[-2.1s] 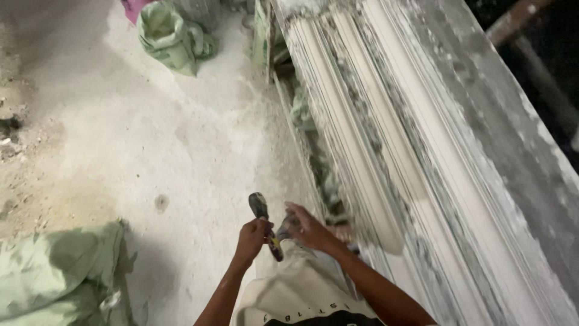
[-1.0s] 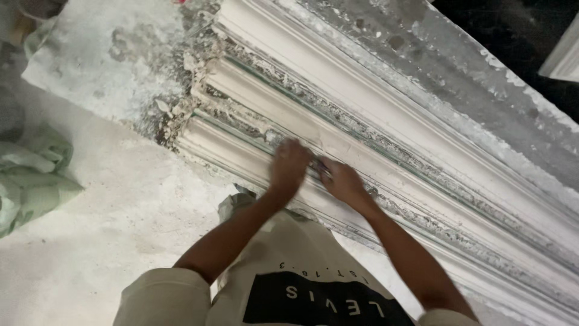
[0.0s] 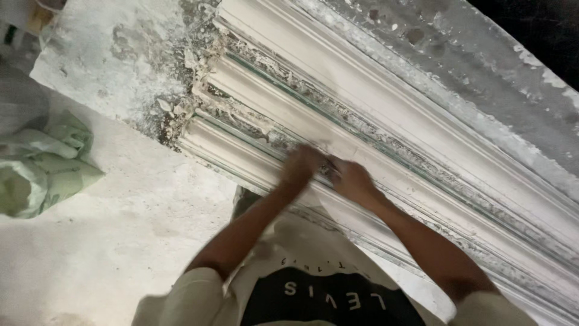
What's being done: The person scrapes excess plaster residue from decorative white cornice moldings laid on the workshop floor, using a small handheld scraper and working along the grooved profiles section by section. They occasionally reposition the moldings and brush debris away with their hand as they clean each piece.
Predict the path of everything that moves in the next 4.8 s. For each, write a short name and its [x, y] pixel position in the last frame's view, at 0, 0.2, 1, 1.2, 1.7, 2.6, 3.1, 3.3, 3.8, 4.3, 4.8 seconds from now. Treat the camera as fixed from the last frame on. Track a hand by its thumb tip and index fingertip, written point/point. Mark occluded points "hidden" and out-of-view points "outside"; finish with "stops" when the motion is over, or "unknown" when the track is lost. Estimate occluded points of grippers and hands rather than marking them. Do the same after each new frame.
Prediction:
small metal scraper with purple and yellow handle: [324, 164] [307, 153] [315, 156] [273, 137] [276, 143] [265, 141] [294, 147] [250, 140] [311, 170] [383, 217] [325, 168]
left hand: [304, 157]/[307, 150] [300, 152]/[301, 148] [286, 146]/[287, 135] [269, 136]/[268, 123] [260, 154]/[263, 144] [260, 144]/[280, 139] [288, 151]/[300, 142] [236, 136]/[249, 129] [282, 170]/[294, 169] [364, 222]/[366, 221] [308, 168]/[327, 166]
right hand: [327, 173]/[322, 154] [312, 162]/[311, 149] [310, 159]/[306, 147] [284, 147]/[281, 130] [324, 202]/[338, 190] [374, 210]/[395, 206] [381, 215]/[399, 209] [380, 216]/[400, 210] [381, 217]/[400, 212] [380, 220]/[403, 216] [374, 224]/[392, 219]

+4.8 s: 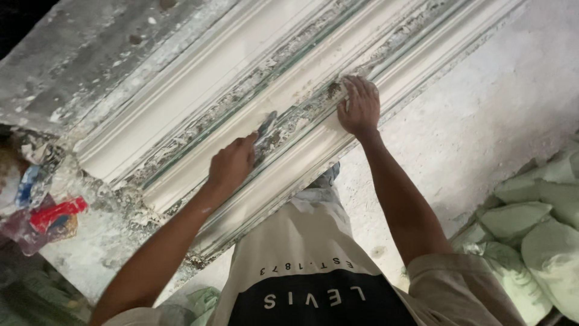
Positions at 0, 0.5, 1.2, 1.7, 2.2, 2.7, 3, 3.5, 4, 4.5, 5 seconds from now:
small metal scraper with purple and yellow handle: [260, 133] [283, 113] [292, 116] [370, 49] [337, 83] [330, 80] [417, 9] [309, 80] [353, 45] [409, 0] outside
left hand: [253, 150]/[259, 130] [275, 125]/[282, 113] [284, 137]/[291, 121] [375, 63]/[375, 55] [354, 100]/[340, 87] [335, 98]/[335, 84] [419, 31]/[416, 28] [298, 99]/[302, 81] [339, 64]/[351, 45] [401, 10]/[407, 2] [402, 15]/[402, 9]
right hand: [343, 100]/[346, 79] [343, 104]/[345, 86] [344, 107]/[348, 93] [400, 75]/[406, 61] [411, 24]/[416, 0] [419, 23]/outside [430, 15]/outside [406, 25]/[413, 8] [411, 27]/[415, 15] [418, 28]/[422, 14] [409, 38]/[420, 17]

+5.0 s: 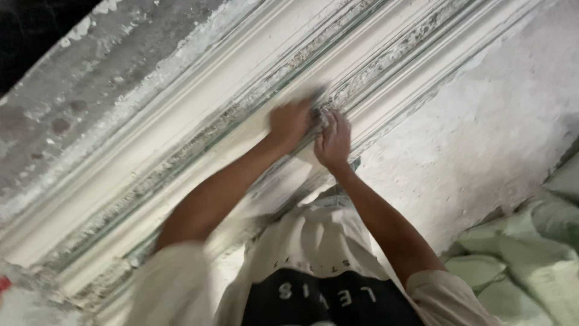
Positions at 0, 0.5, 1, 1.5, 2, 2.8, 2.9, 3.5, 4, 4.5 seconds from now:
small metal scraper with purple and yellow handle: [312, 100] [268, 129] [334, 75] [367, 70] [353, 80] [346, 68] [336, 78] [343, 73] [364, 52] [390, 32]
left hand: [306, 114]/[307, 106] [261, 140]/[265, 124] [324, 91]/[330, 81] [372, 75]/[368, 78] [355, 90]/[356, 81] [337, 89]/[338, 71] [330, 96]/[331, 80] [338, 79]/[345, 64] [362, 61]/[368, 51] [382, 49]/[390, 30]
right hand: [318, 129]/[327, 111] [395, 60]/[403, 37] [395, 57]/[400, 36] [398, 51]/[407, 26] [489, 56]/[493, 38] [448, 15]/outside [448, 15]/outside [454, 18]/outside [455, 17]/outside [458, 13]/outside

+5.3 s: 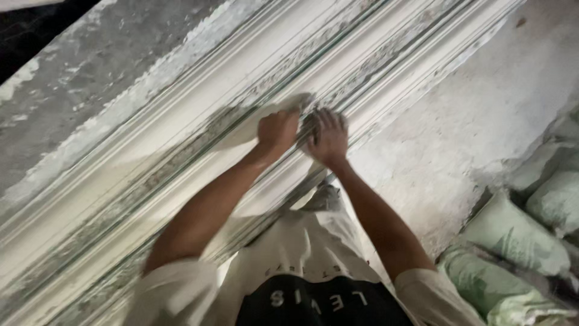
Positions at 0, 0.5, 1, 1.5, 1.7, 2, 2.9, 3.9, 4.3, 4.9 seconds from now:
small metal scraper with purple and yellow handle: [301, 109] [304, 101] [308, 98] [307, 98] [311, 95] [313, 95] [298, 118] [297, 130] [381, 57] [400, 36]
left hand: [285, 122]/[286, 120] [290, 122]/[294, 112] [296, 116]/[300, 111] [306, 105]/[304, 109] [311, 103]/[314, 100] [318, 101]/[318, 95] [284, 137]/[290, 119] [292, 151]/[295, 143] [379, 68]/[377, 68] [396, 57]/[393, 59]
right hand: [310, 135]/[315, 113] [354, 99]/[357, 77] [349, 101]/[349, 79] [351, 99]/[350, 78] [350, 98]/[351, 77] [350, 100]/[354, 79] [357, 98]/[361, 80] [388, 114]/[391, 98] [412, 95]/[416, 77] [429, 58]/[444, 31]

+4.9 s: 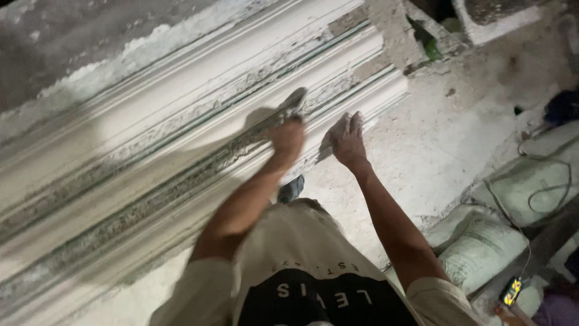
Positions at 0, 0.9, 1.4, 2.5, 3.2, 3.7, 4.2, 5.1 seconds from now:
small metal scraper with purple and yellow handle: [295, 111] [335, 88] [354, 80] [214, 195] [146, 289] outside outside outside
left hand: [290, 130]/[288, 130] [347, 108]/[342, 100] [361, 94]/[357, 93] [222, 208]/[209, 200] [147, 301]/[153, 288] outside outside outside
right hand: [325, 134]/[338, 112] [339, 125]/[368, 101] [342, 128]/[357, 105] [342, 102]/[357, 77] [115, 263]/[118, 253] outside outside outside

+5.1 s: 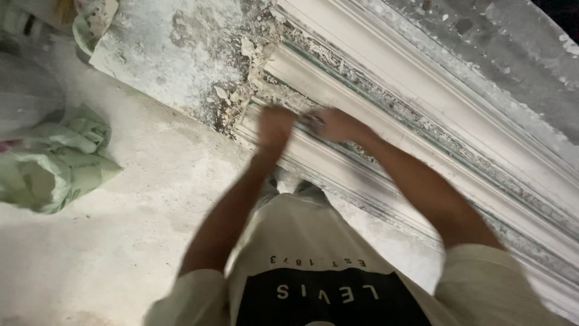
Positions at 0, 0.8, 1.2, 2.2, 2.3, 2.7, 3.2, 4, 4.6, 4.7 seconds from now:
small metal scraper with purple and yellow handle: [303, 119] [307, 138] [298, 116] [305, 131] [328, 126] [300, 124] [334, 148] [448, 211] [458, 210] [445, 203]
left hand: [285, 114]/[283, 116] [300, 145]/[304, 141] [288, 107]/[287, 101] [301, 120]/[303, 117] [317, 118]/[316, 116] [300, 123]/[309, 126] [333, 153]/[347, 155] [432, 202]/[431, 200] [449, 206]/[448, 200] [436, 203]/[440, 198]
right hand: [306, 128]/[302, 117] [388, 206]/[429, 212] [401, 216]/[439, 233] [395, 222]/[433, 239] [396, 221]/[434, 239] [396, 218]/[436, 236] [397, 217]/[437, 236] [382, 210]/[415, 225] [470, 257]/[505, 272] [467, 257]/[502, 271]

